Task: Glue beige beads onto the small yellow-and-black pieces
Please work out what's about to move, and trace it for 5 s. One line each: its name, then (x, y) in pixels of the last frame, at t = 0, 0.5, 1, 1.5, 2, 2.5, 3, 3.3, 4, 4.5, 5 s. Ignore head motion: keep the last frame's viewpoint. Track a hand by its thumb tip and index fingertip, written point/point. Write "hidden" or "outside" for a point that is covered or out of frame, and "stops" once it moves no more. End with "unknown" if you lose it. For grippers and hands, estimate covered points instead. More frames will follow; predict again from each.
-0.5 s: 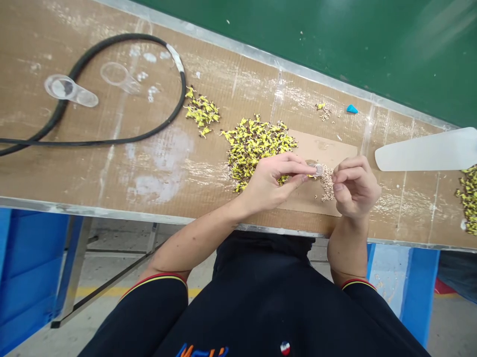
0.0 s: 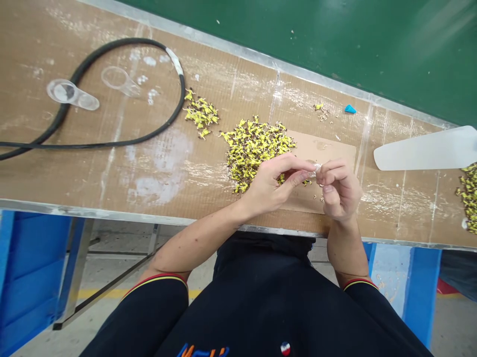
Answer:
left hand: (312, 176)/(316, 175) (307, 169)/(300, 167) (311, 182)/(311, 182) (311, 182)/(313, 183) (310, 182)/(312, 185) (310, 183)/(311, 184) (311, 185)/(313, 185) (307, 184)/(312, 185) (305, 187)/(309, 192) (304, 189)/(306, 196) (307, 187)/(298, 179)
right hand: (322, 185)/(320, 188) (319, 190)/(317, 193) (321, 181)/(319, 185) (314, 180)/(313, 182) (313, 180)/(312, 182) (314, 180)/(312, 183) (313, 181)/(313, 184) (312, 181)/(312, 185) (306, 183)/(310, 188) (305, 185)/(309, 191) (310, 183)/(310, 185)

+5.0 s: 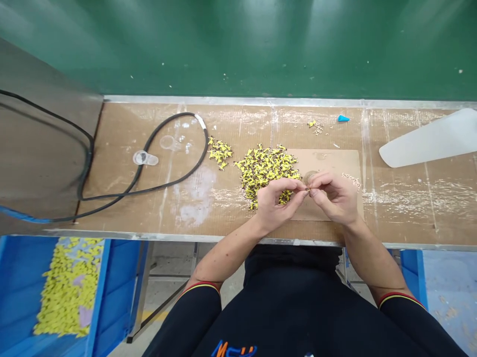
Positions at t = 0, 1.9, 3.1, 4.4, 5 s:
left hand: (307, 195)/(294, 189) (331, 229)/(331, 237) (308, 209)/(312, 214) (264, 161)/(262, 161) (266, 162)/(265, 161)
right hand: (309, 191)/(309, 193) (319, 228)/(324, 223) (341, 213)/(333, 213) (322, 180)/(321, 183) (322, 180)/(322, 182)

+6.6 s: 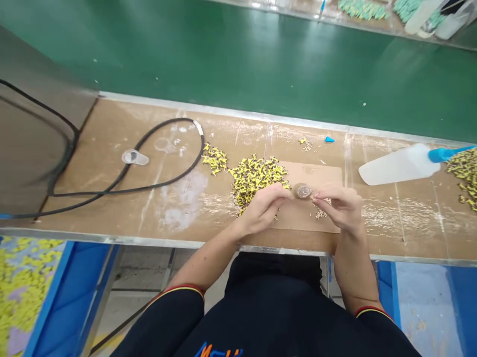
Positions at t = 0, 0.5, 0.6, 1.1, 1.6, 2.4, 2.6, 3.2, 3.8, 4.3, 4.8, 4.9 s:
small yellow-and-black piece: hidden hidden hidden hidden (286, 186) (283, 186) (287, 192) (294, 201) (298, 200) (298, 201) stops
tiny beige bead: (312, 197) (296, 205) (296, 205) (315, 192) (309, 191) (310, 190) (314, 191) (314, 199) (302, 200) (300, 200) hidden hidden
left hand: (285, 198)/(293, 201) (297, 206)/(294, 210) (296, 205)/(291, 209) (285, 193)/(296, 192) (285, 191)/(289, 185) (281, 189)/(287, 181) (286, 193)/(290, 189) (294, 202)/(292, 202) (295, 203)/(298, 193) (295, 203)/(299, 197) (296, 209)/(295, 213) (298, 209)/(295, 217)
right hand: (313, 200)/(314, 198) (296, 206)/(297, 206) (296, 206)/(295, 207) (315, 194)/(311, 197) (312, 190)/(310, 195) (313, 190)/(311, 194) (317, 192)/(314, 195) (313, 198)/(313, 203) (304, 201)/(303, 205) (302, 201)/(301, 205) stops

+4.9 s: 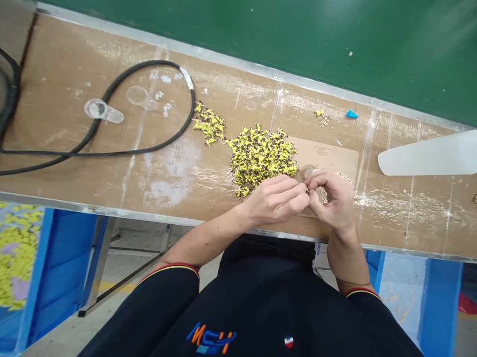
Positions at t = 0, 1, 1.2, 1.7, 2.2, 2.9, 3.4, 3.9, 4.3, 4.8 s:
left hand: (309, 198)/(305, 208) (301, 195)/(304, 198) (301, 196)/(304, 198) (268, 163)/(270, 158) (196, 126)/(202, 118) (263, 154)/(264, 157) (260, 151)/(267, 153) (261, 148)/(263, 140) (264, 149)/(261, 143) (269, 151)/(258, 142)
right hand: (310, 191)/(309, 196) (306, 192)/(310, 199) (306, 194)/(311, 201) (339, 180)/(333, 187) (369, 165)/(356, 175) (332, 177)/(328, 179) (342, 173)/(341, 178) (343, 176)/(346, 179) (344, 171)/(339, 165) (346, 175)/(347, 176)

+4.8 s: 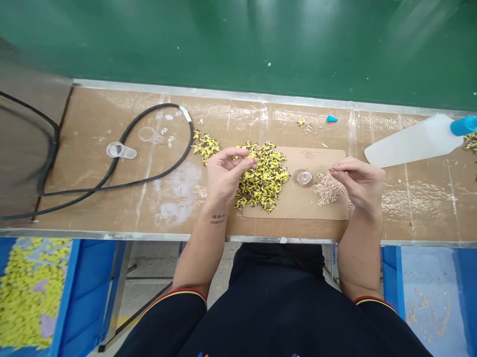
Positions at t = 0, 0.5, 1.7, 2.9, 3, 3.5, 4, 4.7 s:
small yellow-and-black piece: (252, 157) (253, 157) hidden (256, 164) (258, 164) (288, 178) (290, 181) (292, 183)
tiny beige bead: (329, 170) (329, 174) (312, 175) (316, 171) (315, 172) (310, 179) (308, 182) (302, 183)
left hand: (256, 161)/(247, 155) (258, 162)/(253, 155) (261, 161)/(256, 161) (265, 166)/(255, 164) (266, 165)/(259, 166) (289, 183)/(287, 178) (291, 185)/(289, 171) (291, 187)/(287, 183)
right hand: (331, 172)/(332, 173) (328, 174)/(331, 177) (315, 175)/(311, 179) (318, 172)/(316, 174) (318, 173)/(317, 174) (311, 179)/(308, 181) (308, 181)/(306, 183) (304, 185)/(303, 188)

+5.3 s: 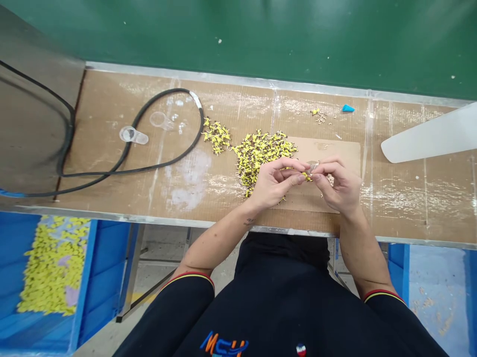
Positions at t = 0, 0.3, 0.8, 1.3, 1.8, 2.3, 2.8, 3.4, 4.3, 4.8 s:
small yellow-and-black piece: (307, 177) (306, 177) (306, 176) (305, 177) (300, 171) (285, 163) hidden hidden hidden hidden
left hand: (309, 180)/(304, 174) (310, 181)/(306, 174) (307, 177)/(308, 175) (302, 183)/(301, 172) (297, 175)/(295, 157) (285, 167)/(285, 161) (218, 136)/(220, 133) (248, 148)/(251, 141) (255, 147)/(255, 138) (257, 146)/(254, 137)
right hand: (312, 175)/(310, 179) (309, 176)/(308, 180) (308, 175)/(308, 180) (305, 179)/(308, 186) (332, 172)/(324, 169) (336, 167)/(330, 172) (349, 165)/(345, 171) (365, 162)/(361, 169) (401, 174)/(388, 181) (429, 183)/(406, 190)

